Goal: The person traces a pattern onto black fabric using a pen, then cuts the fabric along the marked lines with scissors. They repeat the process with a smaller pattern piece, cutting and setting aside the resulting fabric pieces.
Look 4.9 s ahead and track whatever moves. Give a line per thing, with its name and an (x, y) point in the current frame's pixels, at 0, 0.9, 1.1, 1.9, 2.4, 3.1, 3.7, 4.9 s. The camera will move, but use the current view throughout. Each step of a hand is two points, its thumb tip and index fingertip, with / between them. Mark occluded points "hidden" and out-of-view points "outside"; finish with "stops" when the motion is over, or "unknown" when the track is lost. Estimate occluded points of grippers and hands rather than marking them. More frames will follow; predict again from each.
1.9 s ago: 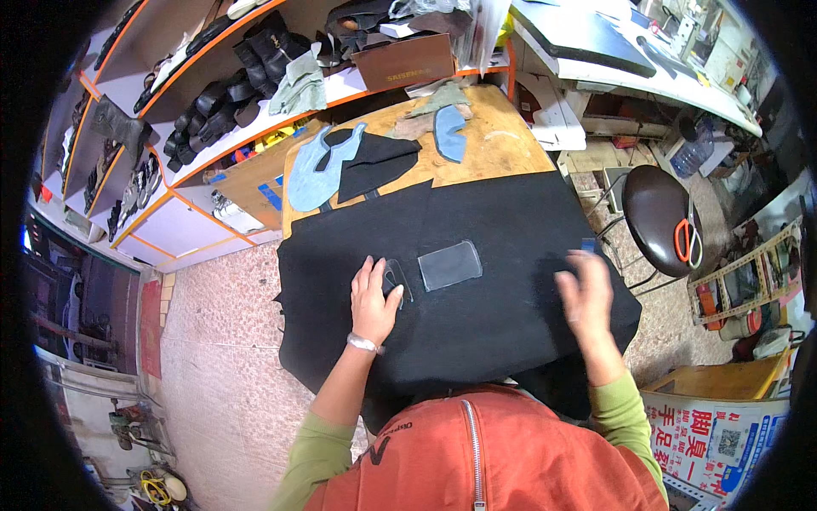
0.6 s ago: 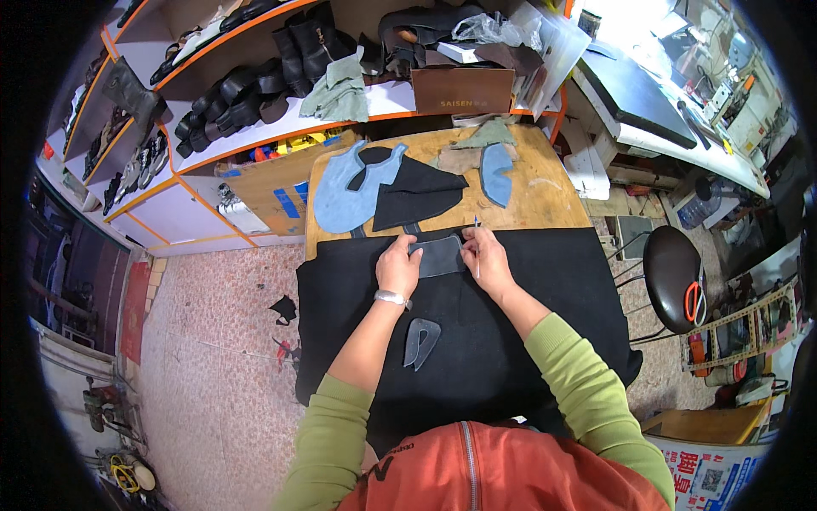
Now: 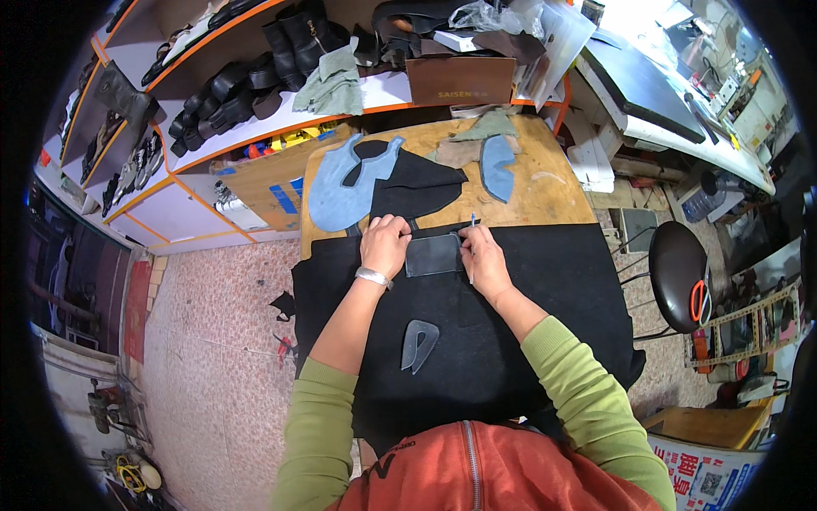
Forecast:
rectangular translucent pattern piece: (433, 254) (436, 256) (436, 256) (436, 256) (436, 256) (436, 256) (434, 289) (433, 263)
blue-tipped pen: (472, 243) (476, 242) (499, 224) (494, 235) (480, 238) (474, 252) (483, 271) (483, 275)
left hand: (408, 237)/(405, 234) (411, 251)/(410, 240) (415, 247)/(413, 237) (405, 275)/(408, 274) (407, 240)/(405, 228) (399, 254)/(394, 251) (399, 250)/(395, 248) (402, 261)/(390, 258)
right hand: (466, 251)/(462, 235) (470, 252)/(466, 234) (483, 245)/(485, 223) (490, 246)/(483, 231) (478, 245)/(473, 236) (466, 253)/(464, 236) (467, 280)/(467, 273) (475, 277)/(471, 264)

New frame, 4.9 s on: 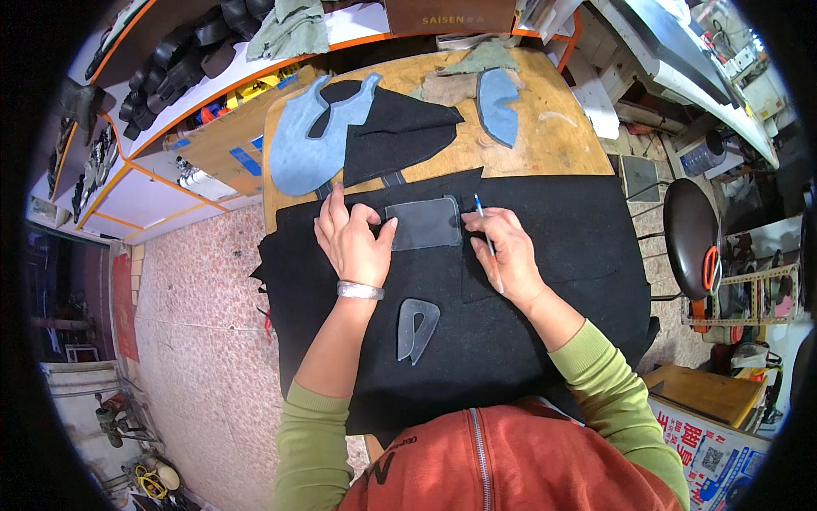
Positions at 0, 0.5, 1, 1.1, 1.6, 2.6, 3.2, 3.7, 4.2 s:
blue-tipped pen: (488, 238) (481, 240) (481, 241) (481, 240) (480, 237) (397, 215) (395, 188) (406, 194) (477, 184)
left hand: (386, 223)/(371, 221) (398, 233)/(384, 211) (408, 240)/(387, 205) (421, 256)/(403, 210) (419, 251)/(415, 216) (490, 267)/(450, 216) stops
right hand: (478, 239)/(473, 225) (472, 245)/(463, 226) (473, 244)/(462, 226) (473, 244)/(462, 226) (472, 244)/(462, 225) (385, 235)/(394, 229) (383, 209)/(392, 206) (395, 201)/(398, 197) (465, 189)/(466, 185)

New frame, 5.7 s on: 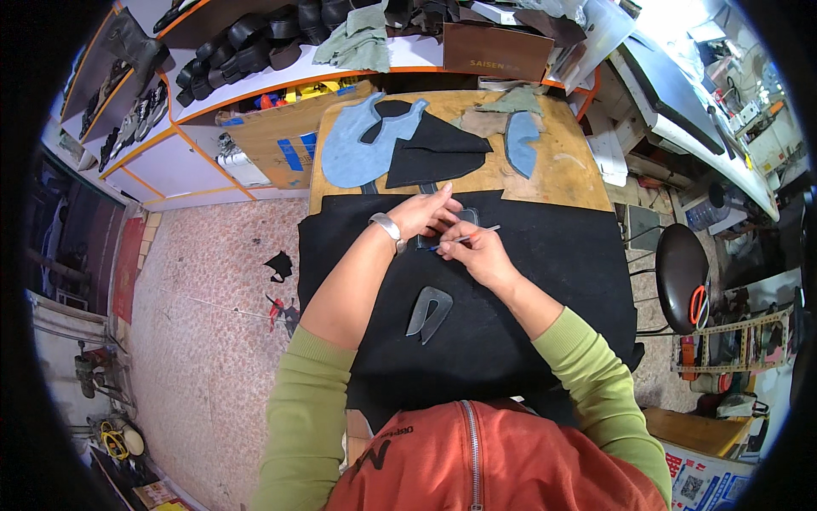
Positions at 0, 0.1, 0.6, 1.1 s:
blue-tipped pen: (465, 238) (451, 238) (484, 230) (533, 234)
left hand: (448, 184)/(457, 209) (447, 183)/(458, 212) (450, 187)/(459, 216) (442, 264)/(440, 245)
right hand: (442, 245)/(442, 245) (434, 245)/(433, 246) (468, 236)/(466, 237) (516, 228)/(507, 232)

